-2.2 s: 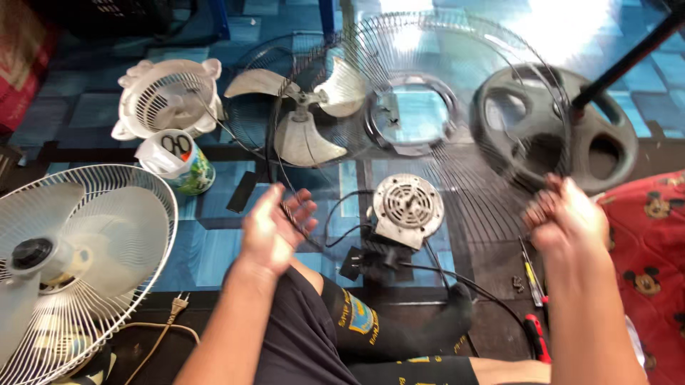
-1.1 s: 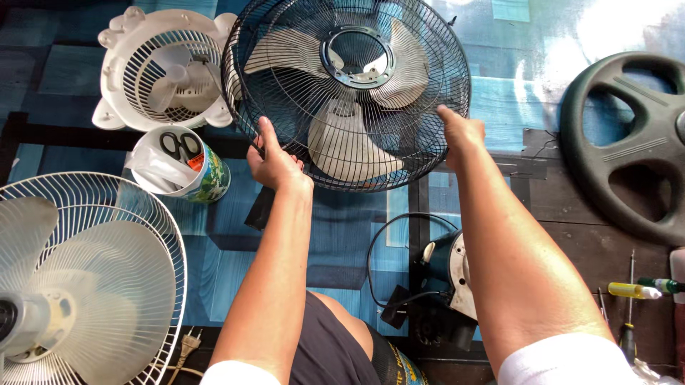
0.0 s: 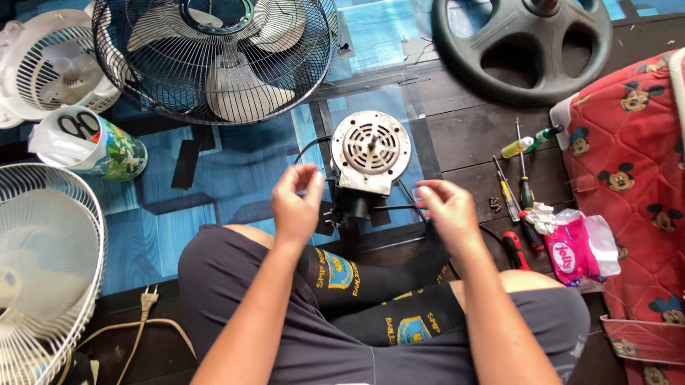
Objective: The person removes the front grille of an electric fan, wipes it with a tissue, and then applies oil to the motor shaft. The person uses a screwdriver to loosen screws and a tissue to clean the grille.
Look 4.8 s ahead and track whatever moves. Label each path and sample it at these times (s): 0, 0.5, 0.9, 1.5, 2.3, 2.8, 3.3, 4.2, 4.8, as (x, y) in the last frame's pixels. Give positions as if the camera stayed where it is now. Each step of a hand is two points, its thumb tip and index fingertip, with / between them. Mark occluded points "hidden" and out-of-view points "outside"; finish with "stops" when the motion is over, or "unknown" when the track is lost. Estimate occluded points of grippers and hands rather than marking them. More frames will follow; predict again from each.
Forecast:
fan motor with black housing and metal face: (369, 152) (369, 152) (369, 152) (384, 166) (386, 175) (383, 173) stops
left hand: (316, 175)/(313, 169) (343, 220)/(337, 211) (353, 203)/(338, 198) (350, 146)/(356, 150) (380, 197)/(360, 162) (381, 198)/(353, 160) stops
right hand: (423, 190)/(418, 187) (403, 213)/(404, 208) (399, 194)/(405, 190) (429, 152)/(405, 161) (405, 166)/(411, 152) (389, 165)/(395, 158) stops

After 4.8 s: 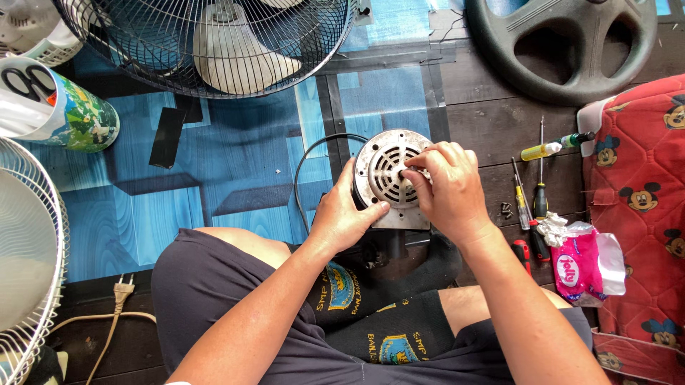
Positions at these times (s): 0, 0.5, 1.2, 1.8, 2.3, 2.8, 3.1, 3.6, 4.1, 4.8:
fan motor with black housing and metal face: (392, 175) (396, 174) (409, 174) (409, 186) (398, 179) (400, 184) (397, 186) (397, 190) (392, 193) (386, 168)
left hand: (388, 209)/(355, 156) (339, 155)/(327, 148) (338, 158)/(356, 141) (362, 167)/(359, 141) (355, 165)/(361, 139) (345, 166)/(362, 147) (350, 164)/(362, 152) (363, 173)/(363, 156) (372, 188)/(358, 151) (377, 165)/(330, 113)
right hand: (406, 173)/(414, 167) (433, 164)/(445, 146) (465, 171)/(442, 160) (468, 176)/(445, 149) (446, 186)/(439, 152) (453, 196)/(441, 161) (441, 196)/(437, 167) (430, 199)/(436, 170) (424, 196)/(429, 169) (410, 213)/(407, 224)

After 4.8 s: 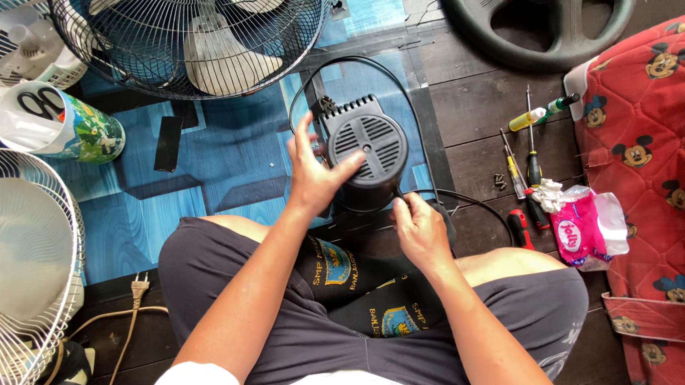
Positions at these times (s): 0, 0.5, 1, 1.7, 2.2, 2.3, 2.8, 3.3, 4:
fan motor with black housing and metal face: (366, 157) (371, 171) (375, 176) (358, 160) (369, 166) (369, 166) (372, 185) (371, 183) (368, 179)
left hand: (356, 155)/(307, 113) (367, 158)/(345, 122) (371, 164)/(348, 126) (347, 142)/(327, 118) (359, 151)/(334, 123) (360, 149)/(333, 123) (393, 228)/(378, 140) (385, 221)/(380, 147) (380, 215)/(365, 143)
right hand: (396, 199)/(396, 211) (398, 211)/(395, 222) (401, 211)/(387, 218) (398, 206)/(401, 194) (401, 202)/(408, 164) (403, 202)/(409, 164) (394, 208)/(398, 174) (399, 208)/(397, 174) (422, 154)/(400, 145)

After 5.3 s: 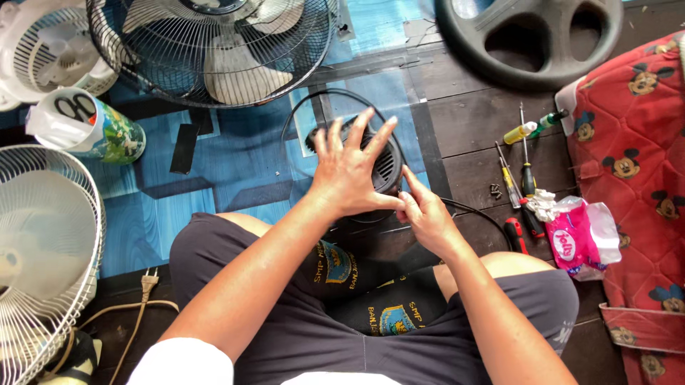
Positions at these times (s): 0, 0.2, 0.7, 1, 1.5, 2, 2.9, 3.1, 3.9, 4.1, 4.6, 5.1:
fan motor with black housing and metal face: (377, 166) (372, 168) (379, 169) (379, 157) (405, 148) (405, 176) (384, 164) (382, 159) (376, 155) (376, 154) (381, 157) (381, 157)
small yellow oil bottle: (517, 134) (517, 134) (517, 134) (517, 134) (517, 134) (517, 134) (517, 134) (517, 134) (517, 134) (517, 134) (517, 134) (533, 131)
small white bottle cap: (530, 127) (530, 127) (530, 127) (530, 127) (530, 127) (530, 127) (530, 127) (530, 127) (530, 127) (530, 127) (530, 127) (549, 125)
left hand: (396, 198)/(386, 123) (348, 155)/(314, 124) (333, 168)/(339, 155) (339, 163)/(343, 152) (366, 130)/(363, 131) (389, 122)/(361, 145) (368, 142)/(356, 166) (371, 164)/(342, 128) (377, 196)/(351, 119) (376, 195)/(352, 119) (370, 163)/(352, 121) (342, 149)/(339, 136)
right hand: (401, 195)/(403, 164) (403, 197)/(406, 165) (418, 156)/(393, 155) (431, 139)/(409, 149) (460, 126)/(416, 139) (445, 139)/(410, 156) (420, 126)/(401, 163) (414, 129)/(417, 127) (380, 148)/(384, 139) (382, 152)/(388, 136) (546, 160)/(564, 147) (523, 138)/(535, 136)

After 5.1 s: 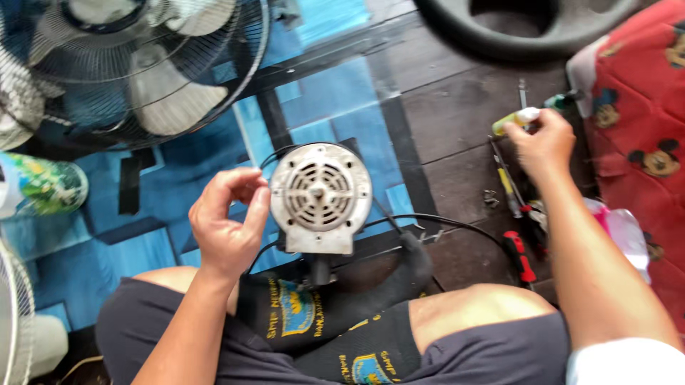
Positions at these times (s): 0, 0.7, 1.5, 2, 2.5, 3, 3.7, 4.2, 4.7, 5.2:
fan motor with black housing and metal face: (320, 197) (320, 197) (320, 197) (320, 197) (320, 197) (320, 197) (327, 182) (331, 183) (322, 183) (322, 182)
small yellow oil bottle: (510, 123) (286, 259) (292, 239) (311, 240) (308, 223) (299, 202) (332, 194) (325, 131) (318, 141) (309, 140)
small white bottle cap: (529, 114) (273, 252) (272, 234) (239, 239) (256, 216) (250, 230) stops
left hand: (265, 189)/(256, 176) (324, 266)/(327, 234) (328, 249)/(321, 218) (330, 256)/(323, 221) (316, 224)/(306, 210) (298, 190)/(285, 166) (330, 186)/(327, 172) (328, 178)/(325, 169) (323, 174)/(319, 165) (322, 174)/(318, 163)
right hand: (507, 121)/(522, 117) (344, 273)/(332, 245) (353, 252)/(344, 219) (351, 255)/(344, 223) (356, 232)/(352, 200) (359, 204)/(355, 178) (371, 186)/(378, 162) (347, 127)/(357, 106) (340, 134)/(352, 116) (339, 135)/(351, 117)

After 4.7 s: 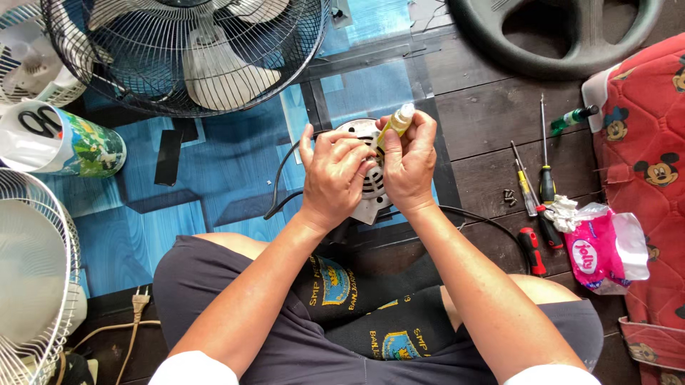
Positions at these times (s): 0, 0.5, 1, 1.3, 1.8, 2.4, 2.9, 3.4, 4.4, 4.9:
fan motor with black housing and metal face: (369, 171) (368, 170) (367, 171) (368, 171) (367, 171) (363, 162) (361, 158) (352, 145) (351, 139) (350, 139)
small yellow oil bottle: (396, 124) (394, 123) (392, 124) (395, 123) (394, 121) (404, 142) (384, 156) (370, 141) (365, 133) (364, 133)
left hand: (373, 161)/(371, 153) (372, 161)/(369, 152) (371, 160)/(370, 151) (372, 162)/(369, 152) (372, 160)/(369, 152) (327, 146)/(303, 124) (332, 150)/(320, 129) (318, 130)/(320, 123) (314, 129)/(317, 124) (312, 129)/(316, 125)
right hand: (389, 128)/(402, 112) (387, 128)/(400, 113) (385, 129)/(397, 113) (387, 127)/(400, 112) (387, 127)/(400, 112) (400, 151)/(404, 130) (394, 164)/(389, 141) (380, 151)/(373, 132) (375, 142)/(367, 124) (375, 141)/(366, 124)

